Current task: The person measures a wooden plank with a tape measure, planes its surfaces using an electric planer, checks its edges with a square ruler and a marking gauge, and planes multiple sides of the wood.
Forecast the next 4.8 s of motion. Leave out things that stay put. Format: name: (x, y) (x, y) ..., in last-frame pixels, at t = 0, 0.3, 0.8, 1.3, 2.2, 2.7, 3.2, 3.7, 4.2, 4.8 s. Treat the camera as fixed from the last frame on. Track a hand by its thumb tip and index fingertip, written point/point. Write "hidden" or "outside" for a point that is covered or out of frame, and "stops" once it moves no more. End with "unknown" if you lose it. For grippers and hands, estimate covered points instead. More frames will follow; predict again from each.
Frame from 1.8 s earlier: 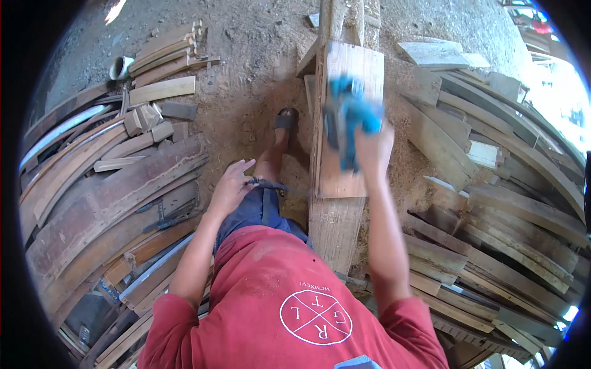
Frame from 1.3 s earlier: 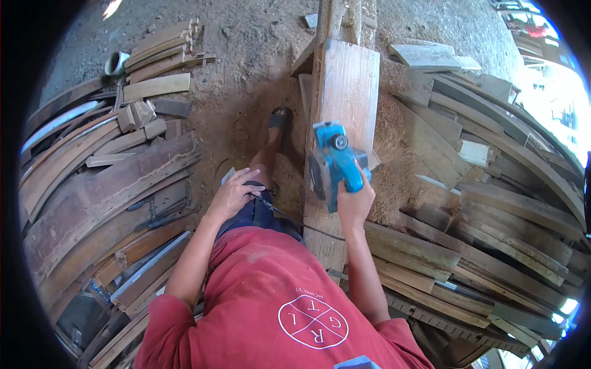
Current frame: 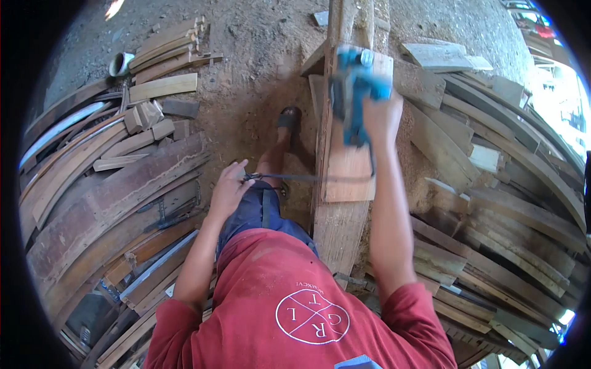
teal electric planer: (356, 92) (336, 215) (340, 126) (347, 44) (341, 153) (346, 68) (355, 136) (354, 180) (362, 105) (369, 62)
black power cord: (312, 179) (287, 232) (302, 211) (315, 144) (302, 221) (313, 169) (299, 206) (306, 233) (316, 192) (329, 153)
left hand: (252, 185)/(248, 182) (257, 211)/(268, 203) (248, 198)/(261, 188) (259, 187)/(257, 184) (248, 208)/(261, 200) (255, 200)/(253, 195) (254, 198)/(255, 192) (260, 202)/(273, 195) (260, 197)/(265, 190) (265, 185)/(264, 181)
right hand: (365, 100)/(374, 96) (338, 234)/(352, 215) (352, 133)/(361, 117) (360, 33)/(370, 40) (352, 162)/(362, 146) (359, 59)/(366, 58) (367, 145)/(374, 135) (359, 197)/(373, 180) (374, 106)/(381, 100) (380, 58)/(387, 60)

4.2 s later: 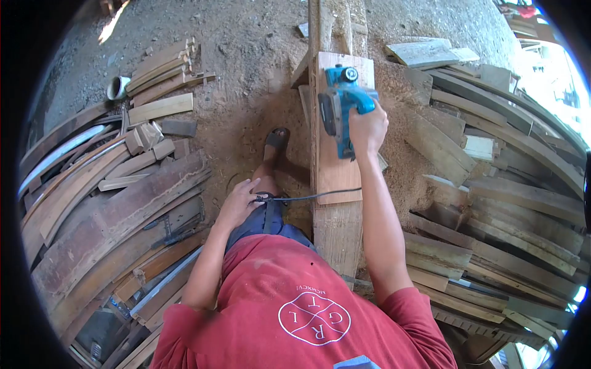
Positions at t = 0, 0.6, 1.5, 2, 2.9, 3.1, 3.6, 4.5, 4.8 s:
teal electric planer: (345, 108) (348, 67) (360, 140) (359, 80) (368, 204) (371, 175) (373, 126) (375, 86) (364, 229)
black power cord: (312, 196) (321, 158) (320, 212) (323, 175) (327, 246) (328, 232) (330, 204) (327, 171) hidden
left hand: (259, 205)/(263, 198) (263, 193)/(261, 189) (266, 210)/(272, 202) (271, 202)/(265, 201) (284, 222)/(287, 215) (276, 215)/(279, 209) (274, 210)/(276, 205) (273, 183)/(279, 170) (322, 163)/(335, 140)
right hand: (357, 107)/(363, 101) (358, 61)/(365, 62) (370, 147)/(379, 134) (372, 73)/(378, 71) (374, 221)/(384, 205) (379, 191)/(387, 178) (384, 131)/(391, 122) (379, 83)/(383, 93) (367, 238)/(360, 245)

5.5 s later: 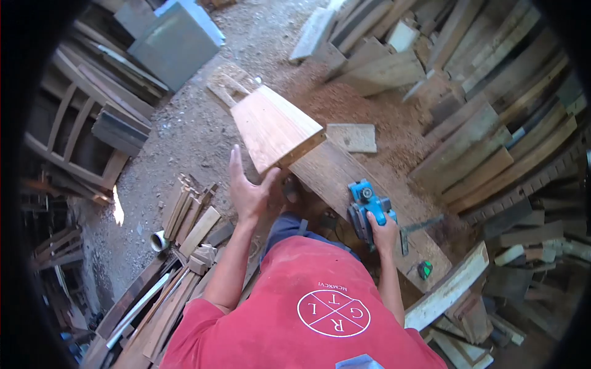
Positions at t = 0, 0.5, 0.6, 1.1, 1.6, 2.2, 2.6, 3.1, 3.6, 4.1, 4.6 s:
teal electric planer: (369, 211) (369, 210) (369, 210) (368, 211) (366, 211) (366, 208) (366, 206) (368, 209) (360, 204) (327, 165) (330, 149)
short wide wooden plank: (275, 127) (276, 141) (277, 145) (268, 147) (258, 134) (273, 118) (291, 123) (285, 132) (290, 135) stops
left hand: (282, 173)/(241, 145) (259, 165)/(262, 160) (256, 175)/(265, 168) (251, 182)/(269, 177) (239, 165)/(253, 155) (239, 141)/(254, 134) (258, 139)/(266, 135) (288, 161)/(275, 156) (286, 148)/(270, 132) (276, 112)/(262, 96) (277, 113)/(261, 97)
right hand: (369, 212)/(376, 219) (369, 211)/(376, 219) (369, 210)/(376, 219) (369, 210)/(377, 216) (368, 210)/(376, 218) (368, 211)/(374, 218) (368, 212)/(373, 216) (369, 215)/(376, 220) (357, 217)/(367, 215) (328, 175)/(343, 168) (333, 155)/(345, 148)

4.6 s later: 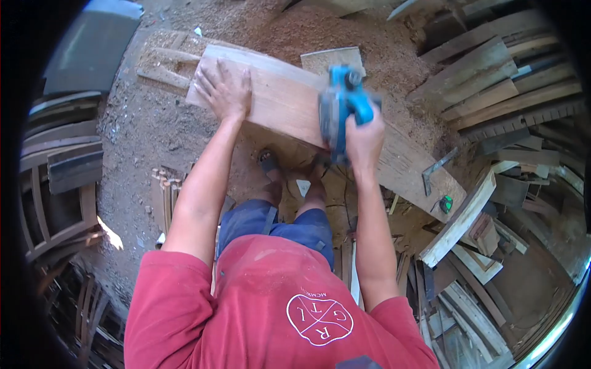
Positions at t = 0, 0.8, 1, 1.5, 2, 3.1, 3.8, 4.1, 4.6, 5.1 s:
teal electric planer: (345, 111) (316, 156) (308, 119) (294, 150) (281, 111) (225, 46) (203, 48) (201, 98) (181, 59) (290, 185)
left hand: (248, 71)/(218, 58) (248, 71)/(219, 58) (249, 72)/(221, 57) (220, 63)/(206, 47) (222, 63)/(207, 46) (200, 65)/(192, 53) (185, 74)/(176, 68) (146, 108)/(139, 104) (134, 110)/(125, 106) (191, 115)/(182, 104)
right hand: (353, 119)/(364, 106) (323, 164)/(336, 140) (314, 133)/(325, 113) (300, 166)/(313, 141) (284, 127)/(298, 101) (226, 48)/(236, 38) (206, 51)/(216, 35) (201, 117)/(213, 89) (178, 71)/(190, 50) (285, 197)/(307, 192)

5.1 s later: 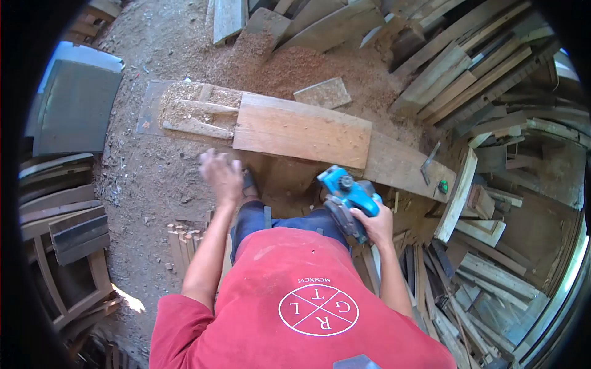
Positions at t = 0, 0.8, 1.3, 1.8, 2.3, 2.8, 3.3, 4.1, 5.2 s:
teal electric planer: (349, 200) (403, 168) (402, 170) (402, 167) (397, 163) (397, 163) (409, 171) (373, 157) (315, 124)
short wide wooden plank: (303, 131) (299, 141) (319, 153) (326, 154) (330, 158) (326, 165) (314, 147) (304, 147) (306, 149)
left hand: (236, 163)/(224, 153) (343, 177)/(315, 180) (323, 217)/(328, 180) (325, 215)/(329, 180) (364, 186)/(348, 167) (361, 189)/(346, 168) (342, 180)/(314, 178) (292, 157)/(273, 163) (292, 158)/(273, 163)
right hand: (351, 209)/(361, 203) (406, 170)/(409, 169) (406, 167)/(407, 166) (405, 167)/(407, 165) (403, 164)/(403, 163) (404, 164)/(403, 162) (413, 175)/(413, 169) (387, 162)/(381, 145) (323, 120)/(318, 108)

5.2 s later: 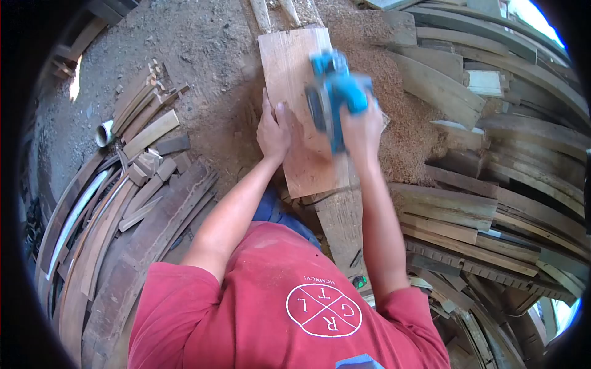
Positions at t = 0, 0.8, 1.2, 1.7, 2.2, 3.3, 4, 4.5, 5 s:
teal electric planer: (336, 100) (329, 66) (325, 65) (332, 182) (310, 38) (303, 81) (328, 204) (294, 111) (283, 70)
short wide wooden plank: (301, 113) (302, 110) (304, 114) (303, 113) (304, 108) (300, 108) (294, 113) (260, 136) (260, 136)
left hand: (282, 104)/(264, 90) (282, 102)/(263, 88) (277, 102)/(263, 88) (272, 102)/(264, 88) (275, 102)/(269, 88) (241, 128)/(248, 117) (285, 67)/(290, 55) (226, 129)/(227, 116) (217, 154)/(217, 149)
right hand: (346, 105)/(355, 92) (340, 62)/(346, 55) (332, 63)/(340, 55) (339, 205)/(350, 182) (322, 28)/(328, 23) (316, 78)/(322, 67) (334, 222)/(342, 200) (306, 116)/(313, 95) (290, 67)/(300, 55)

